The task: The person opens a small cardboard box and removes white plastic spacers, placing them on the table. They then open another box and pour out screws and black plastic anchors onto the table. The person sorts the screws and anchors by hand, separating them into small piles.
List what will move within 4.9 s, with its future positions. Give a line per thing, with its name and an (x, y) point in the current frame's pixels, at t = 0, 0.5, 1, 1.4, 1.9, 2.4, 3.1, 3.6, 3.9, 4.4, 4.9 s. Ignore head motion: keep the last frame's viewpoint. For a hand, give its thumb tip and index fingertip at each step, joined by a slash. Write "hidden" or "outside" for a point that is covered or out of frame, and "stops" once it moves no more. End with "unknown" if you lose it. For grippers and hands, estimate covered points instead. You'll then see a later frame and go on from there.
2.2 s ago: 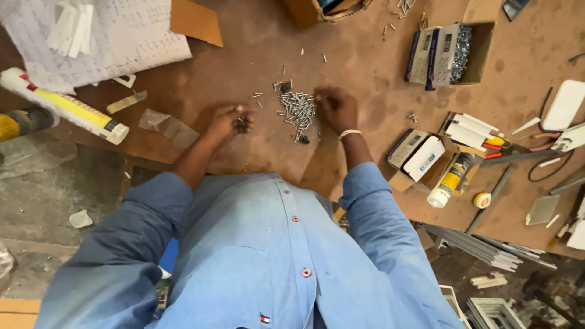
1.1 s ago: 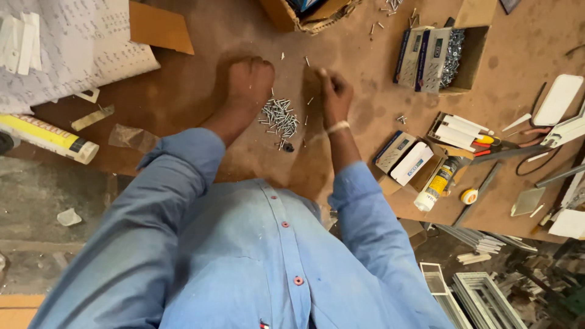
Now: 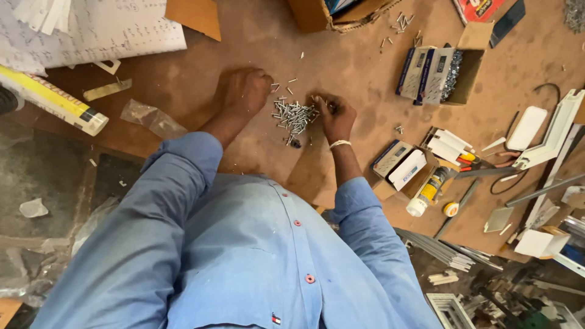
handful of silver screws: (236, 84) (248, 90) (235, 98) (242, 92) (251, 99) (259, 106) (241, 159) (211, 173) (200, 177) (195, 160) (194, 165)
black plastic anchor: (333, 107) (337, 115) (341, 123) stops
left hand: (270, 86)/(270, 86) (250, 96)/(250, 90) (242, 87)/(242, 98) (245, 78)/(264, 92) (273, 69)/(268, 72) (277, 89)/(275, 103) (255, 141)/(268, 148) (216, 151)/(234, 159) (200, 152)/(221, 162) (197, 135)/(218, 146) (197, 139)/(217, 150)
right hand: (315, 96)/(320, 93) (290, 77)/(291, 73) (303, 88)/(302, 87) (313, 93)/(307, 96) (278, 96)/(281, 92) (363, 94)/(348, 96) (255, 148)/(246, 139) (308, 86)/(305, 83) (276, 93)/(281, 86) (261, 100)/(265, 92) (251, 86)/(250, 83)

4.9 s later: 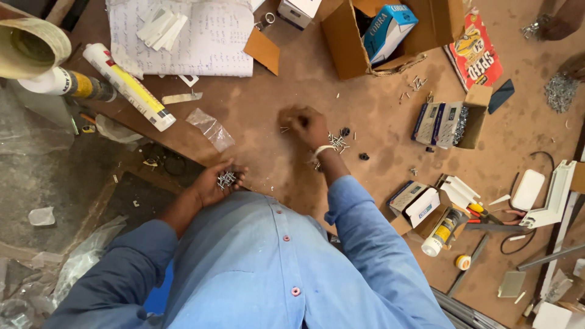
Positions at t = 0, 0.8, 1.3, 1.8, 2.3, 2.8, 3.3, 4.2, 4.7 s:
handful of silver screws: (226, 179) (251, 169) (267, 147) hidden hidden hidden hidden (329, 209) (330, 213)
left hand: (233, 156)/(249, 168) (260, 149)/(277, 158) (271, 125)/(287, 128) (366, 211)/(369, 205) (348, 245)/(372, 229) (294, 153)/(296, 141) (295, 147)/(293, 143) (304, 152)/(303, 142) (294, 144)/(291, 140)
right hand: (290, 116)/(289, 114) (288, 125)/(287, 116) (330, 142)/(318, 139) (343, 194)/(334, 184) (347, 208)/(338, 193) (335, 215)/(337, 226) (345, 213)/(334, 222) (331, 191)/(332, 203) (333, 197)/(333, 206)

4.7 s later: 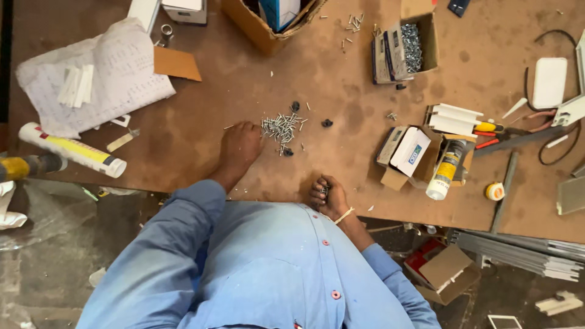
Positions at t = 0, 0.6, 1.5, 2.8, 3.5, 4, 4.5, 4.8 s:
handful of silver screws: (325, 191) (309, 195) (314, 188) (302, 186) (309, 187) stops
left hand: (259, 138)/(256, 136) (311, 182)/(305, 176) (267, 132)/(265, 125) (298, 181)/(301, 176) (252, 128)/(254, 122) (258, 127)/(257, 125) (251, 133)/(251, 132) (247, 141)/(244, 139)
right hand: (323, 174)/(325, 183) (314, 173)/(304, 176) (314, 170)/(308, 176) (305, 167)/(295, 167) (313, 176)/(300, 172) (315, 178)/(303, 172) stops

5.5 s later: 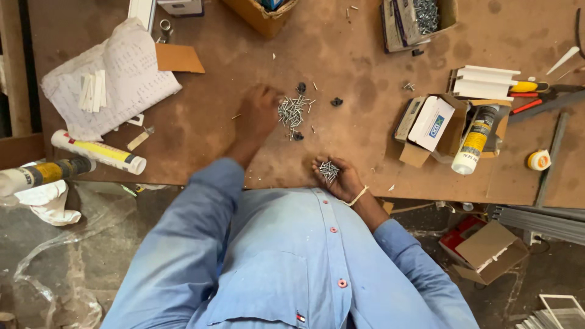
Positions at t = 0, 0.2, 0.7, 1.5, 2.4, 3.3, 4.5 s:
handful of silver screws: (328, 171) (326, 171) (329, 170) (326, 170) (324, 170) hidden (325, 195)
left hand: (278, 104)/(282, 97) (279, 104)/(283, 95) (283, 113)/(286, 108) (301, 140)/(313, 135) (325, 170)/(319, 160) (328, 184)/(341, 180) (322, 188)/(329, 183)
right hand: (331, 154)/(318, 157) (329, 154)/(316, 158) (332, 153)/(319, 156) (330, 153)/(315, 154) (323, 152)/(319, 155) (342, 164)/(333, 165) (338, 175)/(323, 171)

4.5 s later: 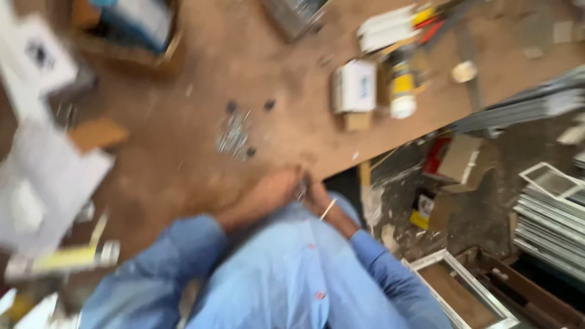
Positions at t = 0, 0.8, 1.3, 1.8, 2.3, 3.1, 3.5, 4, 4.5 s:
handful of silver screws: (302, 189) (296, 181) (294, 180) (293, 180) (294, 178) (291, 185) (288, 185) (284, 186) (289, 182)
left hand: (296, 185)/(300, 178) (222, 146)/(226, 138) (215, 141)/(217, 124) (214, 139)/(218, 129) (211, 128)/(208, 116) (290, 187)/(293, 180) (284, 184)/(286, 176) (257, 163)/(259, 154) (202, 137)/(198, 137)
right hand: (305, 166)/(290, 168) (294, 165)/(290, 171) (293, 165)/(289, 171) (292, 164)/(289, 170) (293, 163)/(289, 168) (289, 166)/(280, 171) (287, 167)/(277, 170) (280, 171)/(273, 180) (282, 170)/(278, 179)

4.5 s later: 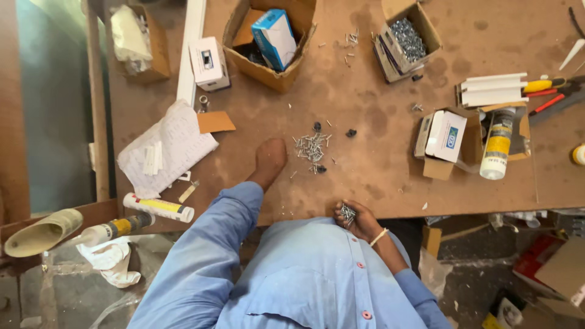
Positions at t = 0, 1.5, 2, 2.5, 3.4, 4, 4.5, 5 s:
left hand: (285, 149)/(282, 148) (287, 157)/(305, 153) (283, 167)/(299, 155) (343, 214)/(356, 200) (289, 151)/(293, 143) (288, 154)/(296, 134) (313, 180)/(313, 173) (299, 173)/(302, 166)

